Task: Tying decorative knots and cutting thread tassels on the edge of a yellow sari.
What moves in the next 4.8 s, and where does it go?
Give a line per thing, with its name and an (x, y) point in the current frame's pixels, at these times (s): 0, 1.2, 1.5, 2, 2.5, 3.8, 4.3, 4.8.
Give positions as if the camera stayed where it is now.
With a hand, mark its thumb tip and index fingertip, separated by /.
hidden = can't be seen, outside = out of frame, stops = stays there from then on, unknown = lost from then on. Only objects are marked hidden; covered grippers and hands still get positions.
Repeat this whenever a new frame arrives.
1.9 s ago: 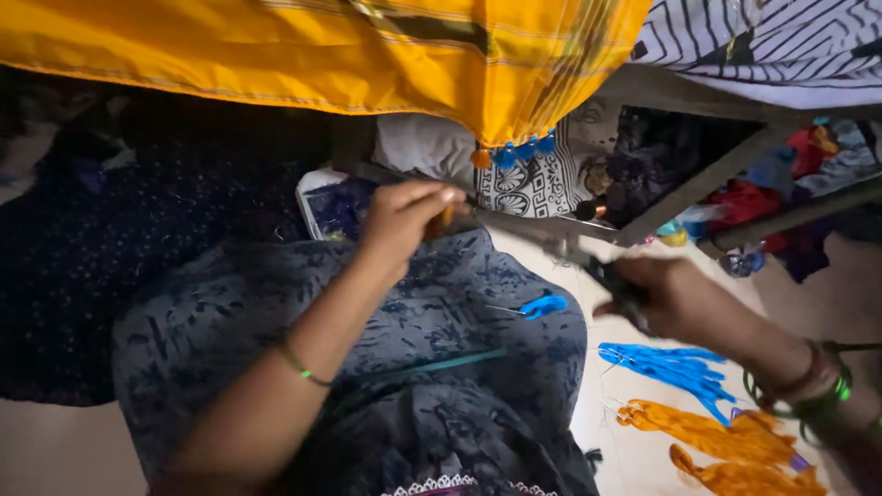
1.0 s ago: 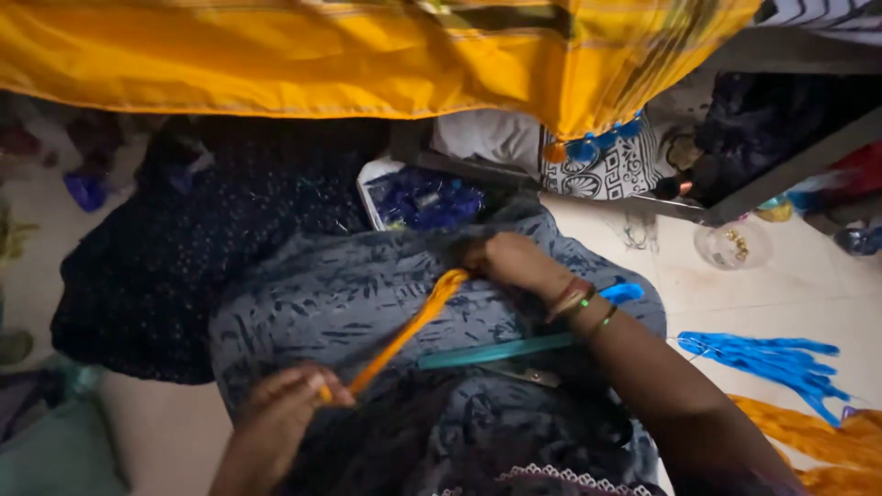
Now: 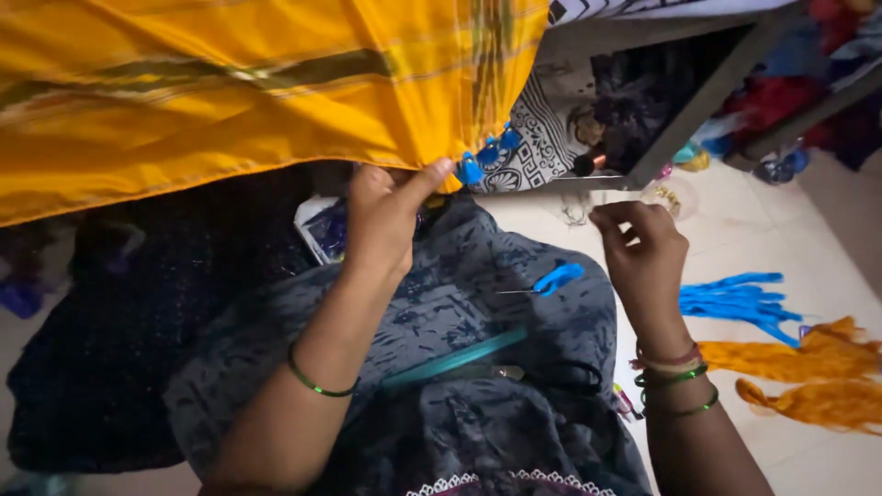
orange thread skein: (436, 201) (527, 262) (610, 234) (524, 268) (624, 229) (470, 254) (455, 243) hidden
yellow sari: (289, 90) (210, 80) (210, 80) (210, 80) (210, 80) (280, 106) (277, 112) (244, 93)
left hand: (452, 170)/(447, 141) (504, 301)/(507, 292) (424, 315)/(415, 316) (507, 314)/(503, 302) (414, 271)/(406, 248) (429, 224)/(432, 201) (437, 222)/(439, 208) (431, 208)/(450, 224)
right hand: (596, 215)/(602, 209) (601, 177)/(601, 175) (651, 166)/(645, 165) (538, 209)/(539, 202) (661, 146)/(659, 140) (484, 230)/(467, 230) (468, 220)/(454, 220) (471, 238)/(472, 214)

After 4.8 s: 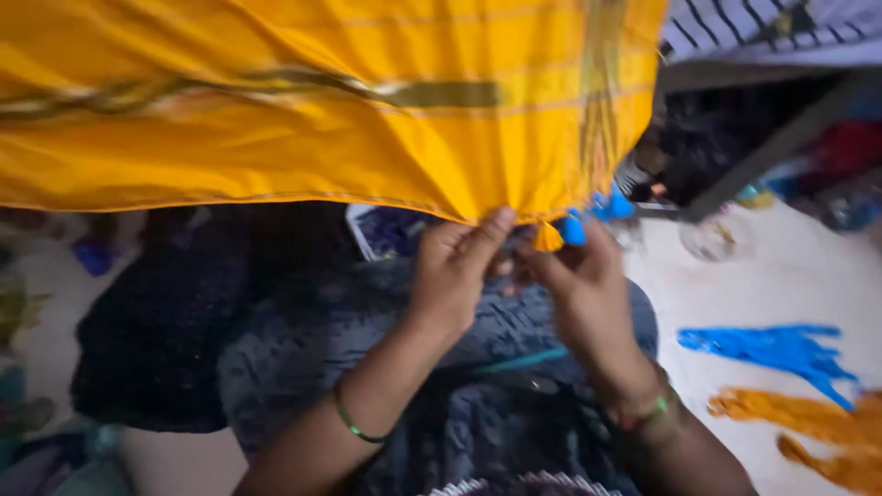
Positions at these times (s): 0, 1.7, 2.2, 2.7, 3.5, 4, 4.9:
orange thread skein: hidden (500, 204) (602, 267) (647, 295) (489, 228) (503, 254) (539, 282)
yellow sari: (356, 96) (300, 85) (296, 84) (311, 81) (335, 94) (317, 86) (338, 62)
left hand: (503, 217)/(519, 234) (491, 194)/(514, 191) (474, 196)/(487, 225) (490, 219)/(492, 202) (483, 229)/(490, 227) (494, 204)/(500, 199) (502, 226)/(504, 213)
right hand: (541, 251)/(544, 226) (556, 156)/(574, 148) unknown

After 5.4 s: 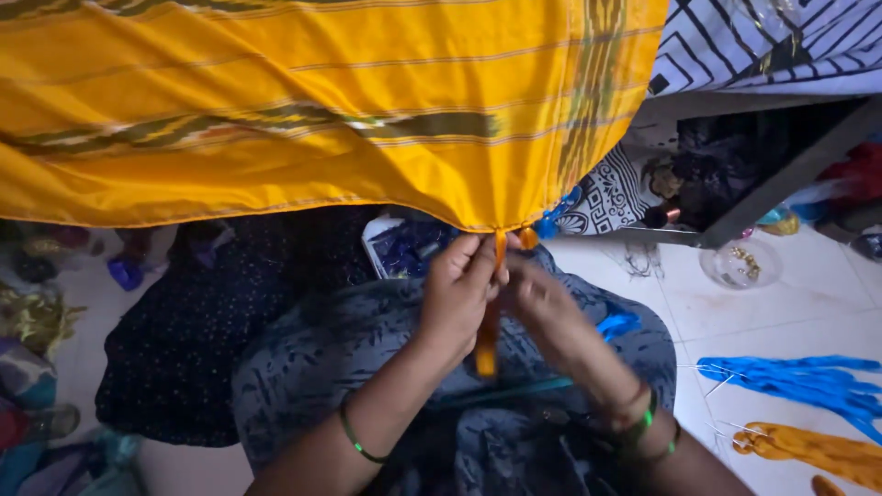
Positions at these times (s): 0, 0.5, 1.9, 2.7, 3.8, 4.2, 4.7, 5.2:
orange thread skein: (489, 317) (503, 317) (491, 300) (510, 311) (505, 307) (516, 322) (512, 308) (505, 311)
teal comb: (507, 390) (507, 390) (504, 396) (606, 255) (506, 406) (506, 393) stops
yellow sari: (351, 107) (368, 105) (346, 93) (345, 102) (372, 120) (353, 115) (333, 109) (345, 115)
left hand: (496, 244)/(514, 248) (487, 224)/(496, 212) (518, 211)/(525, 197) (518, 229)/(525, 225) (512, 251)/(522, 251) (491, 259)/(496, 253) outside unknown
right hand: (522, 281)/(492, 277) (520, 239)/(506, 242) (548, 400)/(528, 377) (623, 270)/(583, 251) (529, 410)/(519, 356) (518, 227)/(514, 215) (516, 225)/(515, 217) (502, 226)/(502, 224)

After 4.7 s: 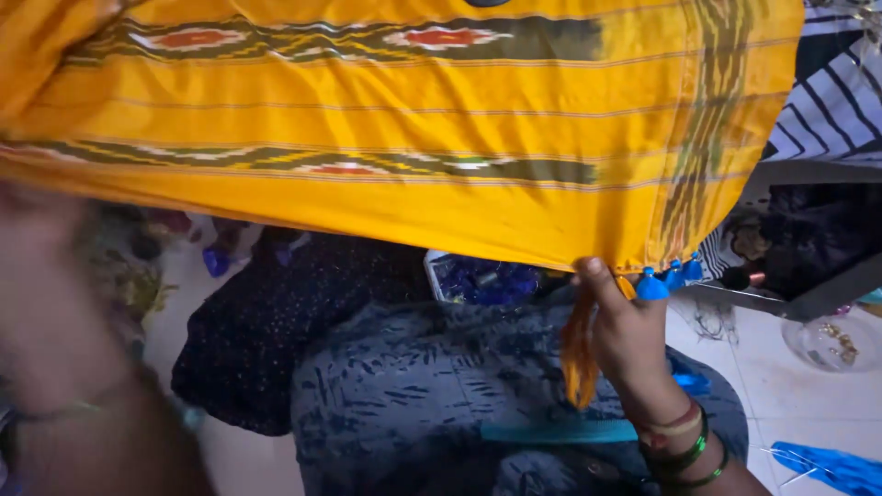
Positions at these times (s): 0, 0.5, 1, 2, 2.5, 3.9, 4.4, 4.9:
orange thread skein: (577, 347) (569, 348) (575, 362) (598, 318) (567, 330) (599, 369) (596, 360) (592, 351)
yellow sari: (434, 138) (436, 140) (429, 148) (435, 138) (437, 139) (442, 138) (441, 130) (455, 133)
right hand: (592, 264)/(591, 256) (576, 262)/(576, 260) (582, 287)/(563, 291) (618, 345)/(594, 353) (560, 369)/(545, 376) (595, 262)/(586, 249) (573, 291)/(555, 289) outside

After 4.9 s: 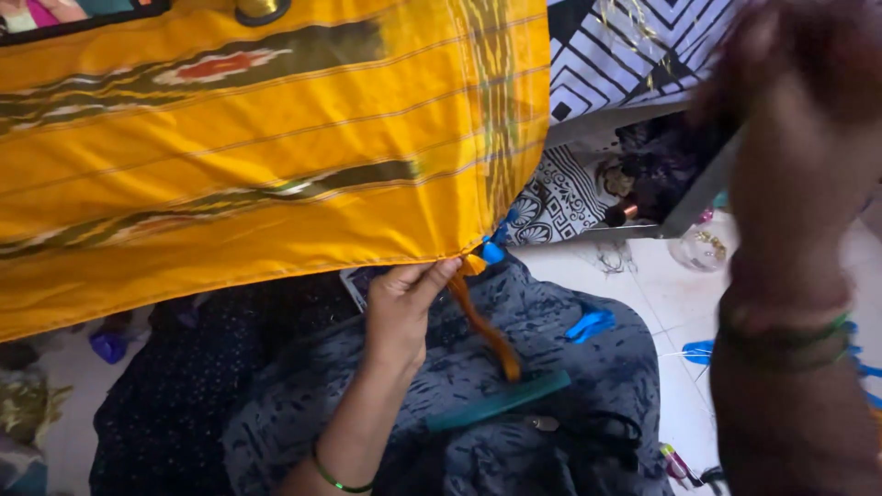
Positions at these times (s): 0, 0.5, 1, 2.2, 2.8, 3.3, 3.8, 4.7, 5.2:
orange thread skein: (482, 324) (479, 324) (480, 334) (467, 328) (485, 356) (467, 334) (470, 337) (459, 352) (430, 365)
yellow sari: (283, 158) (271, 165) (264, 177) (266, 160) (298, 184) (296, 184) (283, 158) (274, 181) (262, 174)
thin gold thread: hidden hidden hidden hidden hidden (470, 334) (458, 322) (437, 312) (424, 306)
left hand: (450, 264)/(455, 249) (444, 262)/(449, 248) (456, 263)/(466, 263) (419, 256)/(430, 255) (449, 259)/(462, 262) (433, 253)/(453, 256) (446, 263)/(458, 269) (433, 280)/(440, 273) (429, 276)/(425, 271)
right hand: (741, 61)/(728, 69) (571, 44)/(563, 17) (487, 286)/(470, 282) (774, 203)/(761, 194) (457, 353)/(420, 301) (503, 366)/(497, 303) (489, 335)/(484, 322) (411, 276)/(393, 256) (413, 252)/(391, 234)

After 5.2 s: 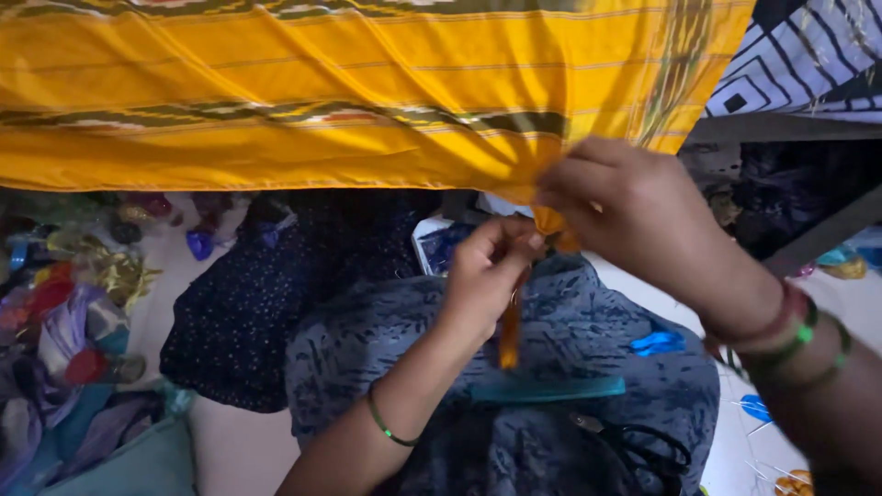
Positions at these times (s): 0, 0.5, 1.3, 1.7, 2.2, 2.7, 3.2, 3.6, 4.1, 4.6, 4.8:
orange thread skein: (510, 324) (509, 311) (517, 308) (525, 302) (539, 331) (533, 308) (547, 293) stops
yellow sari: (411, 94) (423, 87) (426, 87) (435, 91) (455, 91) (439, 98) (443, 98) (440, 98) (432, 102) stops
thin gold thread: (531, 265) (553, 244) (560, 246) (563, 246) (566, 236) (568, 227) (571, 221) (549, 221) (535, 226) stops
left hand: (534, 239)/(532, 234) (537, 237)/(537, 228) (542, 241)/(541, 241) (544, 240)/(544, 229) (543, 230)/(547, 221) (560, 235)/(554, 228) (544, 219)/(543, 230) (532, 214)/(525, 227) (509, 214)/(508, 227) (521, 218)/(516, 237) (512, 200)/(514, 218)
right hand: (549, 205)/(535, 181) (598, 277)/(562, 255) (559, 239)/(556, 216) (613, 275)/(582, 253) (556, 200)/(554, 186) (585, 226)/(579, 230) (577, 223)/(572, 229) (575, 226)/(574, 234) (570, 227)/(569, 236) stops

